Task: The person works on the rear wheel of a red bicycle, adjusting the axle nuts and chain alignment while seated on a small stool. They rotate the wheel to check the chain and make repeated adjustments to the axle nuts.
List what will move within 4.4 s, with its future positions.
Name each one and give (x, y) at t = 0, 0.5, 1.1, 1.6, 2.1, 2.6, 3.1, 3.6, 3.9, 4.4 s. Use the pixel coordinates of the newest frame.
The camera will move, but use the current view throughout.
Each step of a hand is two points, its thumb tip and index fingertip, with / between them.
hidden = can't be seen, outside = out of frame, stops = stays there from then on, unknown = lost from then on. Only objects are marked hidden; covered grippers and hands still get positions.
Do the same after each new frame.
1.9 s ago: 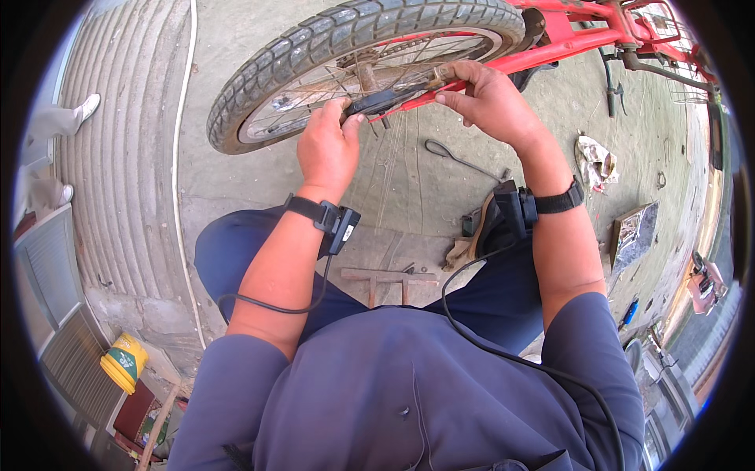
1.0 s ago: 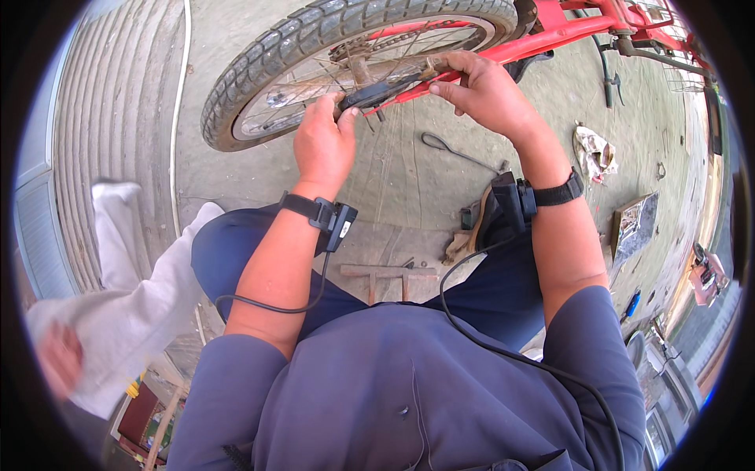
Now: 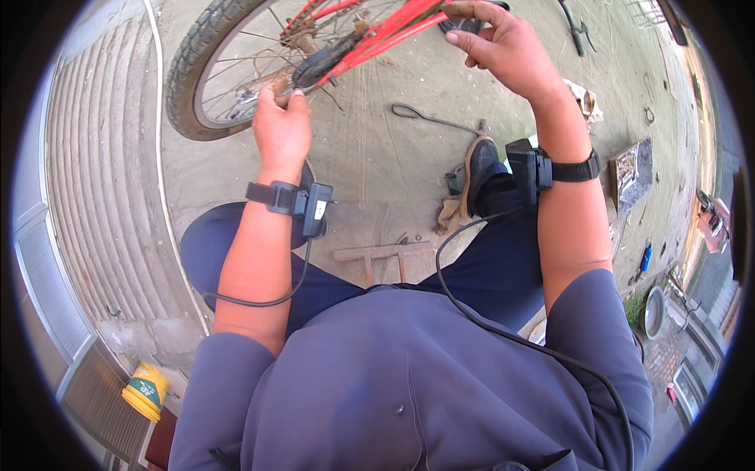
left hand: (299, 94)/(284, 85) (275, 113)/(261, 94) (188, 181)/(180, 161) (181, 185)/(176, 163) (175, 187)/(169, 166) (162, 180)/(157, 160) (133, 224)/(129, 214) (124, 234)/(120, 223) (127, 237)/(122, 226) (129, 230)/(125, 220)
right hand: (445, 36)/(443, 11) (534, 90)/(534, 66) (615, 137)/(614, 106) (588, 182)/(588, 152) (602, 238)/(608, 200) (630, 297)/(639, 265) (493, 238)/(493, 231) (438, 226)/(445, 209) (431, 222)/(434, 207) (438, 248)/(444, 245)

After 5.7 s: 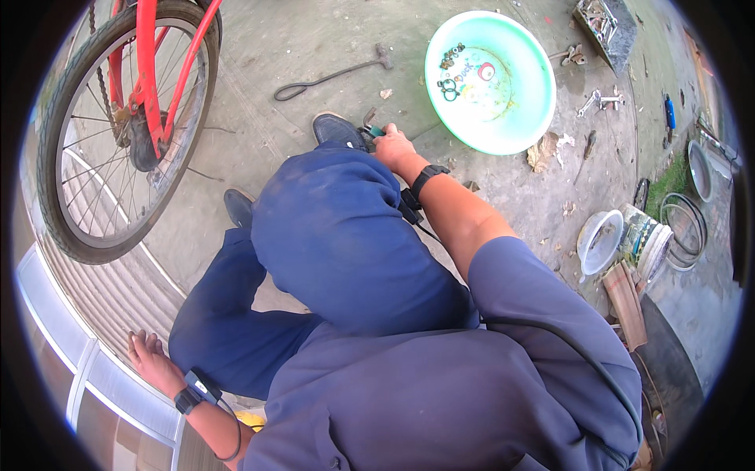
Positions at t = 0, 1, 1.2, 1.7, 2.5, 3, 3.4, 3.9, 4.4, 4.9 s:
hex key set in green holder: (373, 131) (472, 112) (472, 115) (490, 121) stops
left hand: (136, 337)/(131, 330) (134, 334)/(131, 328) (133, 332)/(130, 327) (126, 326)/(122, 318) (115, 330)/(109, 319) (115, 294)/(113, 284) (146, 275)/(149, 272) (112, 360)/(115, 352) unknown
right hand: (369, 158)/(377, 147) (490, 102)/(488, 106) (489, 104)/(490, 108) (504, 85)/(505, 82) (236, 337)/(199, 271) (222, 303)/(205, 259) (185, 235)/(204, 219) (223, 218)/(266, 201) (184, 323)/(235, 293) (137, 406)/(159, 388)

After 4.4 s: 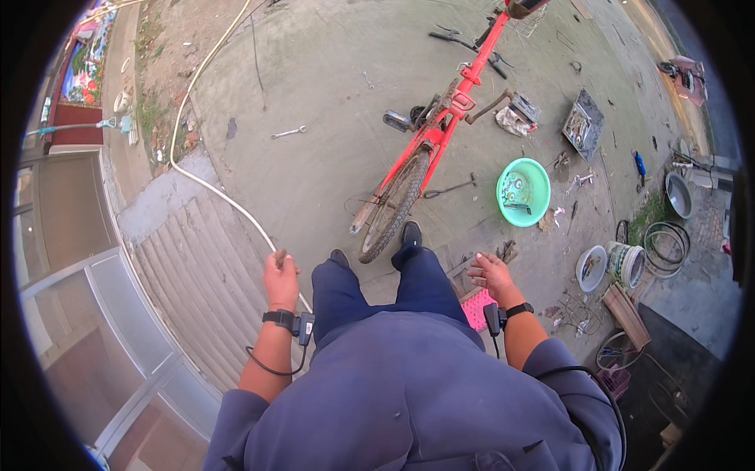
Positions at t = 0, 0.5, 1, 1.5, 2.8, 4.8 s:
left hand: (288, 257)/(285, 251) (275, 166)/(278, 161) (301, 166)/(305, 160) (273, 183)/(277, 174) (297, 135)/(304, 131) (264, 143)/(272, 136)
right hand: (478, 257)/(476, 257) (412, 320)/(409, 319) (366, 341)/(363, 336) (370, 349)/(368, 344) (313, 329)/(316, 325) (311, 330)/(311, 324)

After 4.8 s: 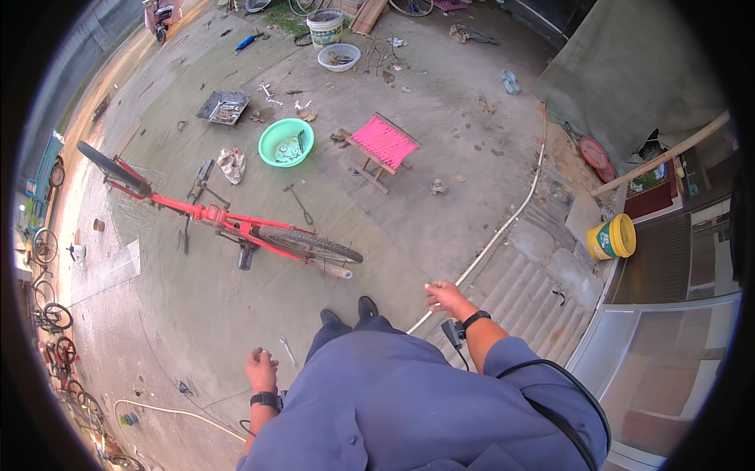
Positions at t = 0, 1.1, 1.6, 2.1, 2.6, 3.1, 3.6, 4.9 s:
small dark axle nut: hidden hidden hidden (249, 307) (249, 307) (255, 307) (269, 316) (399, 303)
left hand: (263, 351)/(261, 348) (230, 385)/(231, 382) (245, 397)/(247, 396) (236, 374)/(238, 373) (238, 360)/(243, 359) (233, 359)/(237, 357) (254, 363)/(258, 364) (250, 338)/(248, 335)
right hand: (425, 286)/(425, 288) (359, 306)/(368, 303) (330, 302)/(338, 300) (296, 309)/(302, 309) (265, 313)/(269, 309) (261, 309)/(261, 306) (273, 321)/(275, 318) (404, 304)/(403, 301)

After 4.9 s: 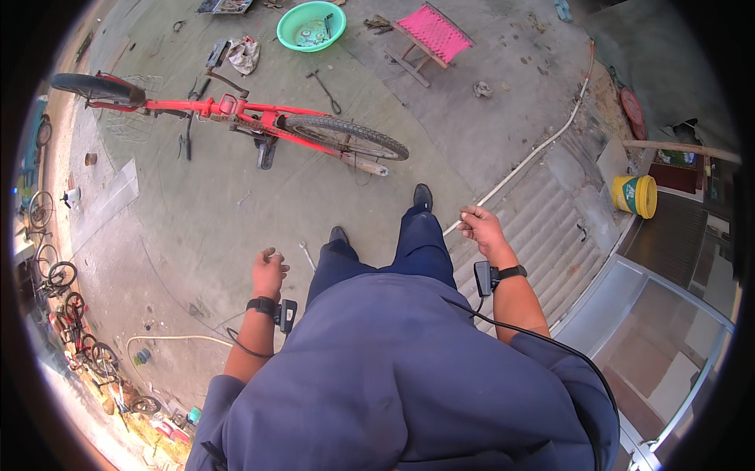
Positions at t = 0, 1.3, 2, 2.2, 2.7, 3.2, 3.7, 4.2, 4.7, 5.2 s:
small dark axle nut: (462, 214) (456, 78) (480, 73) (468, 94) (444, 135) (446, 129) (464, 128) (493, 106) (477, 109) (477, 83)
left hand: (279, 254)/(275, 250) (382, 207)/(372, 213) (428, 195)/(418, 201) (418, 221)/(410, 226) (421, 249)/(416, 251) (413, 244)/(409, 247) (411, 223)/(407, 227) (449, 147)/(450, 155) (427, 77)/(423, 89) (424, 42)/(422, 47)
right hand: (464, 216)/(461, 212) (455, 80)/(449, 81) (481, 77)/(476, 76) (470, 96)/(466, 96) (447, 132)/(442, 133) (451, 127)/(446, 128) (469, 128)/(464, 129) (494, 113)/(490, 112) (480, 117)/(477, 117) (484, 94)/(480, 94)

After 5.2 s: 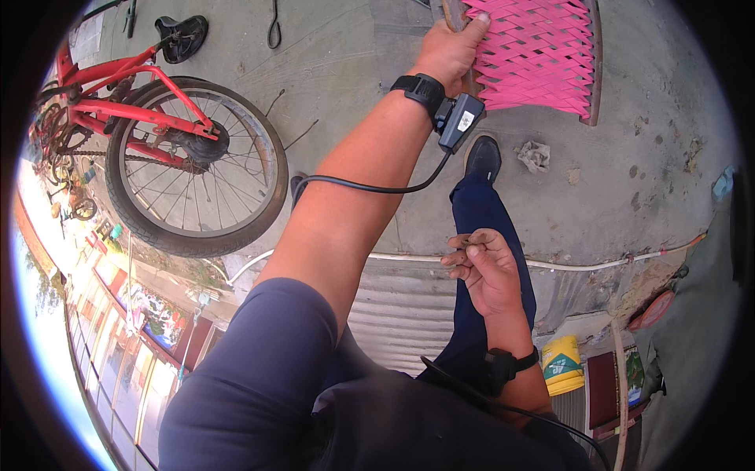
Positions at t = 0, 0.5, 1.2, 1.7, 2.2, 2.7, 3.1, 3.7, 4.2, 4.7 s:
folding stool with pink woven seat: (530, 53) (382, 98) (375, 258) (373, 264) (328, 250) stops
small dark axle nut: (465, 245) (450, 261) (420, 258) (393, 231) (368, 119) (342, 115) (309, 165) (258, 165) (202, 133) hidden
left hand: (488, 18)/(483, 22) (353, 113)/(350, 108) (366, 265)/(354, 255) (372, 260)/(365, 245) (352, 226)/(349, 201) (322, 216)/(319, 193) (285, 226)/(289, 209) (220, 227)/(227, 216) (175, 189)/(183, 176) (183, 161)/(190, 150)
right hand: (470, 249)/(467, 238) (455, 263)/(453, 256) (426, 256)/(425, 251) (396, 231)/(396, 225) (372, 119)/(366, 111) (343, 117)/(345, 105) (305, 168)/(313, 153) (256, 170)/(259, 155) (200, 138)/(202, 127) (201, 120)/(206, 121)

